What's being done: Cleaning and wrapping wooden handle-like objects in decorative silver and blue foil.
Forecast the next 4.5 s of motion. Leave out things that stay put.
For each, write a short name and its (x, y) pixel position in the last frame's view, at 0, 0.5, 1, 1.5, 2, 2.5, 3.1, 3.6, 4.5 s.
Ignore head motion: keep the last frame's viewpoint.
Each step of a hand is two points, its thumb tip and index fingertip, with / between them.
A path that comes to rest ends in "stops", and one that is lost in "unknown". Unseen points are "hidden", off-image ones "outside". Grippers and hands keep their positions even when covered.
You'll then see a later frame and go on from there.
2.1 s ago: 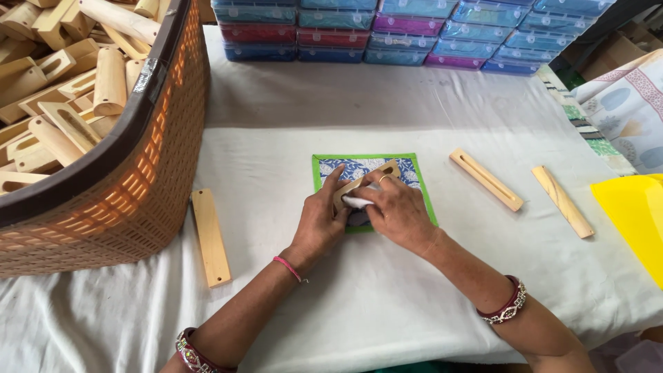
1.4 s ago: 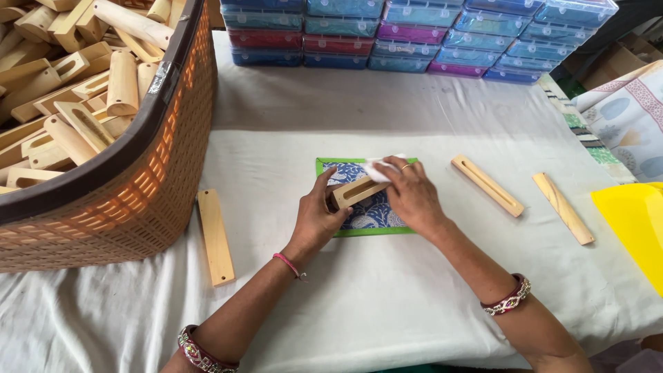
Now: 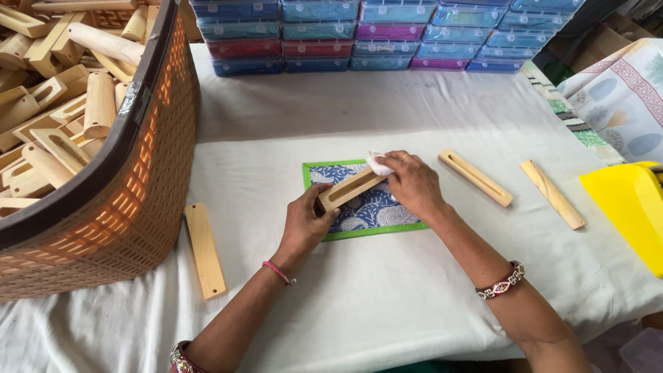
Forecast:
slotted wooden handle piece: (352, 186) (357, 187) (358, 188) (351, 185) (355, 192) (342, 191) (349, 188) (339, 188) (338, 193)
white wiping cloth: (379, 164) (389, 171) (385, 181) (376, 172) (384, 177) (366, 180) (376, 179) (357, 198) (357, 195)
left hand: (339, 212)/(331, 189) (338, 214)/(335, 186) (337, 214)/(336, 188) (334, 209)/(334, 182) (333, 212)/(332, 176) (324, 197)/(317, 181) (334, 202)/(333, 179) (342, 203)/(335, 171) (343, 207)/(330, 170)
right hand: (393, 175)/(380, 162) (403, 171)/(391, 174) (395, 177)/(385, 179) (387, 176)/(373, 172) (394, 181)/(387, 172) (378, 193)/(370, 175) (381, 185)/(374, 170) (364, 204)/(350, 189) (361, 201)/(347, 184)

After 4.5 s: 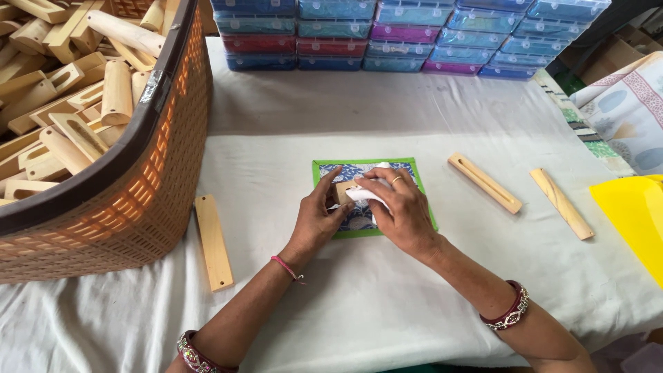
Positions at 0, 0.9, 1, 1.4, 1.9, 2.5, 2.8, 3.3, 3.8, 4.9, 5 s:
slotted wooden handle piece: (347, 191) (364, 187) (361, 181) (364, 189) (361, 189) (351, 183) (336, 182) (341, 184) (346, 187) (363, 194) (365, 193)
slotted wooden handle piece: (485, 183) (485, 183) (485, 183) (485, 183) (485, 183) (485, 183) (485, 183) (485, 183) (485, 183) (473, 176) (464, 166)
white wiping cloth: (367, 193) (405, 174) (406, 169) (399, 174) (381, 172) (382, 183) (355, 194) (357, 202) (388, 182) (471, 224) (471, 224)
left hand: (352, 205)/(340, 166) (345, 205)/(344, 180) (343, 197)/(337, 177) (341, 208)/(338, 179) (339, 207)/(327, 166) (345, 190)/(340, 175) (350, 204)/(349, 182) (360, 214)/(359, 195) (323, 179)/(340, 180) (340, 210)/(329, 176) (340, 211)/(329, 179)
right hand: (370, 200)/(358, 181) (403, 184)/(396, 167) (400, 179)/(397, 164) (398, 188)/(390, 165) (391, 189)/(381, 167) (386, 192)/(380, 176) (371, 200)/(343, 191) (375, 205)/(347, 184) (389, 197)/(378, 167) (466, 187)/(477, 174) (462, 180)/(471, 165)

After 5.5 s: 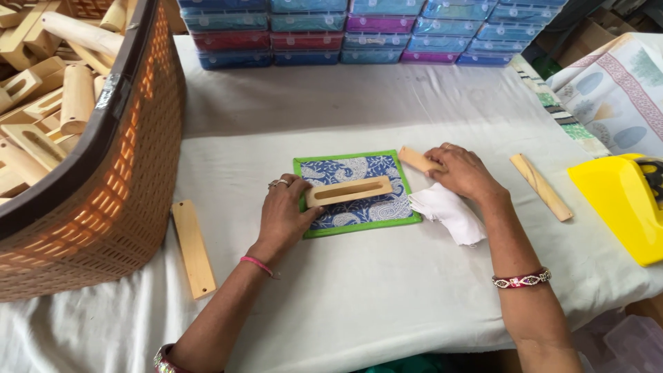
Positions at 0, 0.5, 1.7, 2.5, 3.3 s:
slotted wooden handle piece: (349, 191) (327, 198) hidden hidden hidden
slotted wooden handle piece: (425, 164) (341, 186) (352, 191) stops
left hand: (321, 211)/(308, 188) (314, 210)/(305, 173) (317, 212)/(309, 182) stops
right hand: (428, 174)/(428, 156) (359, 197)/(345, 176) (377, 208)/(364, 168) (381, 206)/(371, 170) (372, 203)/(363, 176)

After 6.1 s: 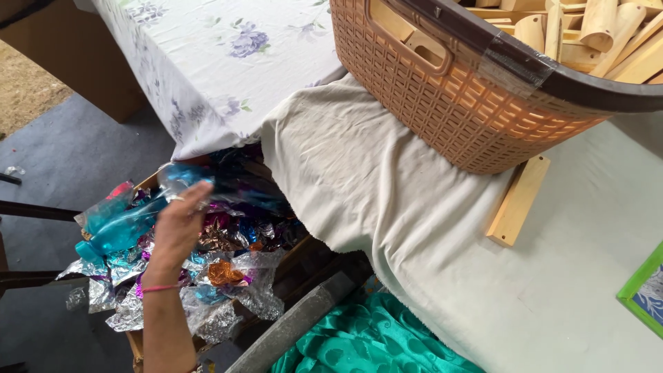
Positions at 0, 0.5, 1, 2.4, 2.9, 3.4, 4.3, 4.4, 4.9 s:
silver and blue foil sheet: (197, 183) (239, 196) (240, 174) (624, 336) outside (617, 343) (573, 298) (570, 299) (574, 256)
left hand: (208, 205)/(212, 190) (193, 207)/(197, 206) (224, 218)/(233, 199) outside outside outside/(655, 239) (607, 215)/(607, 198) (604, 211)/(604, 195) outside

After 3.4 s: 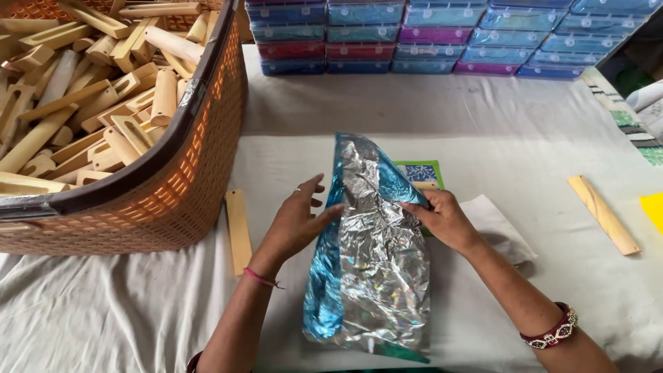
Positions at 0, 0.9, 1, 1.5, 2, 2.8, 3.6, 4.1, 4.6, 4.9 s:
slotted wooden handle piece: (425, 186) (400, 190) (394, 191) (469, 157) (497, 167) stops
silver and blue foil sheet: (371, 249) (327, 249) (327, 251) (299, 226) (324, 205) (405, 223) (395, 225) stops
left hand: (345, 211)/(322, 178) (289, 187)/(285, 174) (286, 185)/(281, 174) (340, 175)/(336, 166) (364, 192)/(352, 172) (366, 170)/(358, 151) (350, 176)/(343, 145) (352, 175)/(354, 159) (354, 177)/(356, 159) (352, 174)/(360, 157)
right hand: (405, 204)/(405, 213) (415, 192)/(418, 167) (406, 200)/(407, 171) (478, 176)/(482, 152) (470, 166)/(487, 137) (408, 225)/(411, 208) (405, 214)/(403, 183) (386, 203)/(382, 173) (416, 189)/(413, 158) (428, 159)/(438, 138)

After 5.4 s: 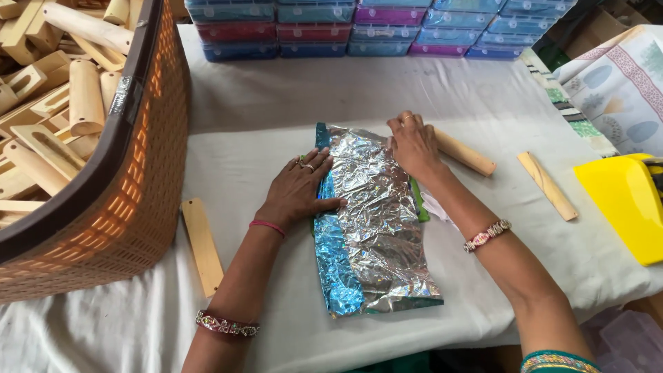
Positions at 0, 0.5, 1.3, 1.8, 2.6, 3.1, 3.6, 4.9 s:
left hand: (347, 207)/(331, 157) (346, 208)/(330, 158) (348, 208)/(331, 156) (348, 209)/(332, 157) (343, 199)/(332, 158) (324, 156)/(316, 134) (326, 175)/(324, 152) (329, 176)/(326, 153)
right hand: (388, 144)/(388, 132) (393, 210)/(409, 172) (393, 300)/(376, 259) (356, 349)/(331, 302) (342, 209)/(334, 180) (328, 196)/(329, 159) (336, 209)/(335, 185) (361, 359)/(329, 314)

